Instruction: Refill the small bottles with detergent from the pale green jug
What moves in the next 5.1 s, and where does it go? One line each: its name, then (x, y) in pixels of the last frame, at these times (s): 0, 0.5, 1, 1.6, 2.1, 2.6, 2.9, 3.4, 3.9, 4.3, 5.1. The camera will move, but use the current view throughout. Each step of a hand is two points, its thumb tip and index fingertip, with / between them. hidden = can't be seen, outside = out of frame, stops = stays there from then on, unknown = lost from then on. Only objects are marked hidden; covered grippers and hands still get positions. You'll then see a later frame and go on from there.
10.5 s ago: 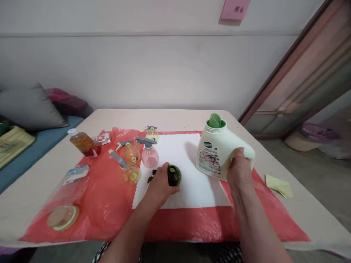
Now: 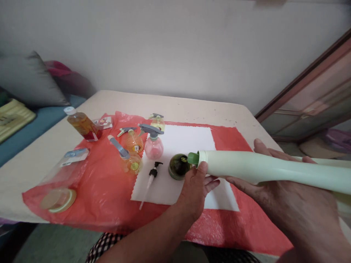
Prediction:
pale green detergent jug: (269, 169) (269, 170) (257, 161) (236, 143) (224, 132) stops
dark green bottle: (179, 167) (179, 167) (179, 167) (179, 167) (179, 167) (179, 167) (179, 167) (181, 165) (188, 165) (187, 172) (187, 174)
black pump head with tube: (154, 172) (154, 172) (154, 172) (154, 172) (156, 157) (160, 135) (171, 143) (180, 150) (176, 144) (175, 145) (176, 142)
left hand: (203, 160)/(208, 161) (204, 161)/(208, 160) (219, 171)/(218, 167) (226, 189)/(231, 189) (159, 175)/(159, 174) (171, 137)/(162, 131) (181, 148)/(172, 140) (186, 153)/(182, 147) (183, 147)/(180, 141) (179, 141)/(180, 140) (173, 137)/(177, 139)

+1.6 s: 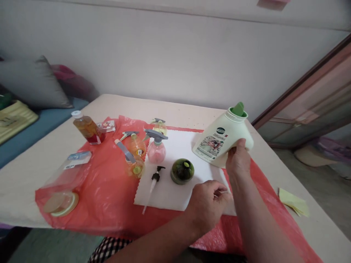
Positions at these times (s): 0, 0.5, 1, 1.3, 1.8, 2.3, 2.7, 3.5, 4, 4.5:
pale green detergent jug: (236, 149) (225, 139) stops
dark green bottle: (182, 172) (182, 172) (182, 172) (182, 172) (183, 170) (193, 170) (192, 176) (193, 178) (192, 182) (196, 193)
black pump head with tube: (156, 176) (161, 162) (168, 140) (177, 148) (184, 154) (182, 149) (181, 150) (182, 147) (182, 147) (185, 152)
left hand: (229, 193)/(233, 193) (162, 179)/(162, 178) (178, 143)/(169, 137) (187, 153)/(177, 145) (190, 158)/(186, 151) (189, 152)/(185, 146) (185, 146)/(185, 145) (180, 142)/(182, 144) (185, 147)/(185, 147) (186, 149)/(188, 152)

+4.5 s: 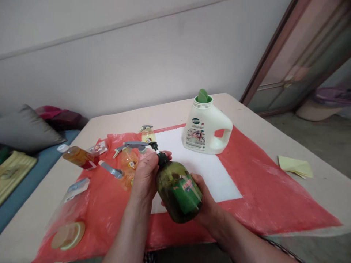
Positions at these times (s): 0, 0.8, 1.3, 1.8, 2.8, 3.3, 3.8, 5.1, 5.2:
dark green bottle: (179, 191) (180, 204) (170, 189) (215, 181) (230, 123) stops
black pump head with tube: (160, 156) (151, 164) (148, 156) (194, 129) (233, 111) stops
translucent pink bottle: (146, 159) (146, 159) (146, 159) (146, 159) (146, 159) (146, 159) (139, 158) (174, 166) (170, 171)
grey trigger spray head: (135, 145) (135, 145) (135, 145) (135, 145) (135, 145) (135, 145) (133, 145) (145, 148) (144, 148)
left hand: (157, 154)/(163, 154) (154, 162)/(161, 164) (154, 156)/(158, 156) (147, 158)/(166, 152) (189, 172)/(189, 168) (153, 162)/(153, 152) (151, 152)/(149, 143) (150, 148)/(152, 148) (148, 148)/(151, 147)

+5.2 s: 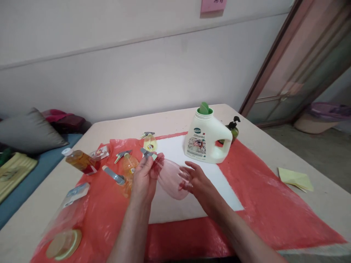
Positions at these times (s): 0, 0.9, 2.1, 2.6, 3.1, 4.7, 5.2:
pale green detergent jug: (206, 138) (206, 138) (206, 138) (206, 138) (213, 140) (236, 150) (237, 150)
translucent pink bottle: (173, 178) (176, 195) (174, 179) stops
grey trigger spray head: (149, 154) (160, 154) (133, 150) (133, 150) (130, 150) (137, 154) (137, 154)
left hand: (153, 154)/(155, 154) (163, 159)/(165, 157) (142, 153)/(142, 152) (143, 153)/(144, 152) (142, 153)/(144, 152) (148, 155)/(150, 154) (149, 155)/(151, 155)
right hand: (187, 177)/(185, 164) (183, 200)/(176, 171) (174, 190)/(179, 166) (209, 154)/(214, 147) (212, 132)/(215, 129) (211, 168)/(217, 131) (209, 170)/(215, 139)

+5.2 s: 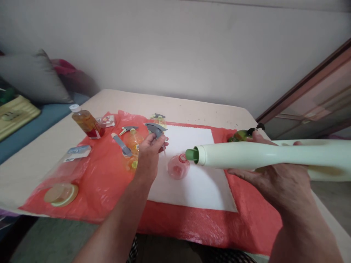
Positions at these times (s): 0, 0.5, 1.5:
right hand: (229, 168)/(242, 138) (230, 168)/(247, 135) (231, 169)/(250, 133)

